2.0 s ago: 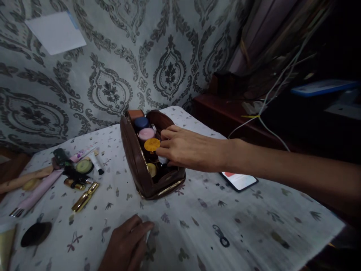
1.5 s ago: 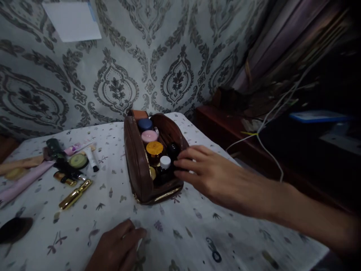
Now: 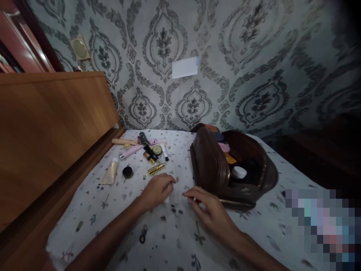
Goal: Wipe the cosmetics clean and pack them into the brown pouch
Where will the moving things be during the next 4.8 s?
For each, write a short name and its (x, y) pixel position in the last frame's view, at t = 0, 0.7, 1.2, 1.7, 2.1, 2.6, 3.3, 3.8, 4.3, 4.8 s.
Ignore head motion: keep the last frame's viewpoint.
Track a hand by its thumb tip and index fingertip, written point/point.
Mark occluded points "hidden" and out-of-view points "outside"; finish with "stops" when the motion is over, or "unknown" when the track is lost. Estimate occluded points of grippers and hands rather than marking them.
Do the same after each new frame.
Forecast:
pink and white tube: (154, 142) (154, 142) (154, 142) (154, 142) (154, 142) (154, 142) (154, 142) (155, 141) (156, 149) (177, 184)
round pale green jar: (157, 150) (157, 150) (157, 150) (158, 158) (157, 162) (158, 158) stops
small amber and gold bottle: (148, 157) (140, 166) (135, 171) stops
slim black tube with silver cap: (151, 154) (152, 165) (147, 164) stops
left hand: (169, 184)/(176, 184) (143, 157)/(147, 159) (160, 153)/(159, 147) (163, 160)/(160, 153) (159, 167)/(158, 159) (160, 162)/(160, 152) (146, 139)/(146, 140) (155, 142)/(151, 142) (155, 152)/(151, 153) (172, 185)/(171, 177)
right hand: (189, 197)/(181, 197) (161, 188)/(157, 191) (162, 193)/(154, 189) (161, 193)/(156, 186) (162, 189)/(158, 181) (160, 190)/(155, 187) (161, 190)/(156, 190) (161, 194)/(155, 190) (161, 183)/(159, 174) (180, 176)/(170, 177)

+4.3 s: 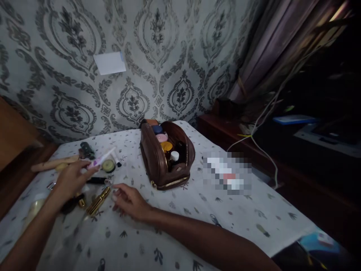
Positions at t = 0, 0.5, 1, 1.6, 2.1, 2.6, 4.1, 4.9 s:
pink and white tube: (100, 160) (128, 190) (122, 222) (113, 217) (126, 219) (117, 212) (112, 201) (119, 205)
crumpled white wipe: hidden hidden (117, 196) (98, 200) (113, 199) (102, 200) (101, 202) (109, 215)
left hand: (97, 164)/(94, 166) (119, 196)/(119, 186) (118, 197)/(121, 186) (88, 186)/(101, 190) (119, 199)/(120, 190) (102, 189)/(109, 197) (112, 194)/(115, 201) (121, 205)/(123, 201)
right hand: (110, 198)/(109, 187) (130, 180)/(121, 185) (110, 226)/(110, 223) (112, 218)/(112, 216) (122, 198)/(116, 224) (117, 208)/(112, 213) (117, 223)/(119, 194) (122, 206)/(115, 207)

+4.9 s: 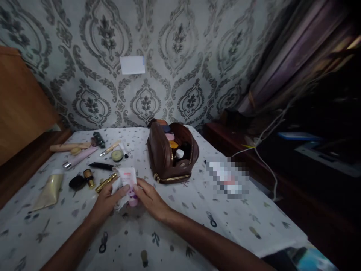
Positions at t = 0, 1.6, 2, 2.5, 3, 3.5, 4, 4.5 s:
pink and white tube: (129, 185) (185, 132) (196, 140) (194, 146) (195, 149) (197, 151) (191, 151) (187, 155)
crumpled white wipe: (119, 193) (168, 133) (187, 140) (187, 150) (189, 158) (173, 145) (137, 197) (136, 207)
left hand: (130, 185)/(130, 185) (175, 133)/(172, 133) (189, 138)/(185, 141) (189, 146)/(188, 149) (189, 152)/(186, 155) (184, 138)/(177, 142) (144, 186)/(138, 191) (142, 194)/(138, 194)
right hand: (133, 185)/(124, 187) (197, 169)/(189, 168) (197, 171)/(189, 170) (195, 173)/(192, 174) (194, 173)/(195, 178) (196, 175)/(188, 167) (196, 160)/(190, 159) (202, 160)/(193, 160)

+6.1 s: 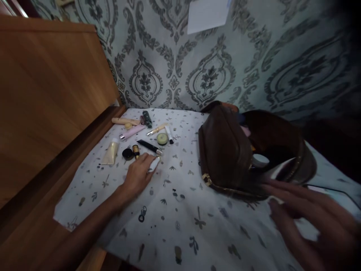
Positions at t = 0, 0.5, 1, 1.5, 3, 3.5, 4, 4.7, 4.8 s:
shiny gold cosmetic tube: hidden hidden hidden hidden (170, 175) (183, 174) (183, 170) (179, 174) (179, 172)
crumpled white wipe: (154, 163) (156, 160) (158, 157) (157, 159) (163, 186) (170, 187) (165, 189) (168, 175) (168, 173)
left hand: (155, 166)/(157, 164) (156, 160)/(160, 155) (154, 163)/(159, 159) (154, 161)/(156, 155) (167, 165)/(170, 178) (174, 174)/(181, 171) (174, 169)/(177, 175) (175, 177)/(174, 175) (174, 176)/(172, 172)
right hand: (265, 204)/(256, 186) (176, 188)/(170, 187) (165, 182)/(163, 180) (165, 184)/(161, 182) (164, 184)/(165, 182) (179, 175)/(178, 178) (191, 168)/(185, 165) (180, 170)/(180, 175) (186, 168)/(184, 173)

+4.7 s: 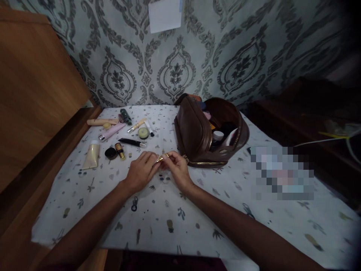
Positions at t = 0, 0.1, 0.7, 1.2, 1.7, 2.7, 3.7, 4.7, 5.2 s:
shiny gold cosmetic tube: (162, 158) (161, 156) (152, 158) (162, 159) (153, 154) hidden (154, 165) (152, 171) (150, 174)
crumpled white wipe: (153, 162) (153, 160) (143, 164) (155, 157) (153, 169) (160, 164) (146, 162) (145, 165) (143, 157)
left hand: (159, 162)/(159, 161) (158, 161)/(157, 159) (142, 145)/(147, 152) (156, 158)/(157, 151) (153, 151)/(160, 155) (163, 166)/(163, 161) (152, 155)/(151, 156) (150, 153)/(152, 155) (149, 151)/(150, 160)
right hand: (162, 154)/(164, 160) (166, 151)/(166, 157) (157, 160)/(158, 159) (162, 156)/(165, 161) (157, 160)/(160, 161) (159, 170)/(159, 171) (152, 171)/(150, 165) (151, 172)/(150, 169) (150, 180)/(153, 171)

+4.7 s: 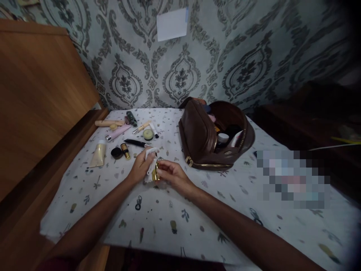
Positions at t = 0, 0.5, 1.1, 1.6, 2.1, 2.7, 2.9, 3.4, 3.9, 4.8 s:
shiny gold cosmetic tube: (156, 171) (155, 173) (271, 125) (233, 135) (229, 145) (227, 145) (225, 146) hidden hidden hidden
crumpled white wipe: (150, 165) (148, 157) (214, 182) hidden hidden (207, 181) (207, 182) (205, 180) stops
left hand: (155, 153)/(156, 155) (154, 151)/(155, 159) (220, 169)/(223, 148) (194, 172)/(214, 159) (192, 173)/(215, 158) (194, 172)/(217, 157) (196, 173)/(217, 157) (197, 173)/(215, 158) (195, 173)/(213, 157) (196, 174)/(214, 154)
right hand: (156, 171)/(155, 168) (155, 178)/(158, 171) (267, 132)/(280, 107) (232, 141)/(228, 131) (229, 145)/(228, 148) (229, 145)/(228, 147) (227, 148)/(228, 149) (221, 149)/(222, 150) (221, 148)/(221, 148) (219, 147)/(220, 147)

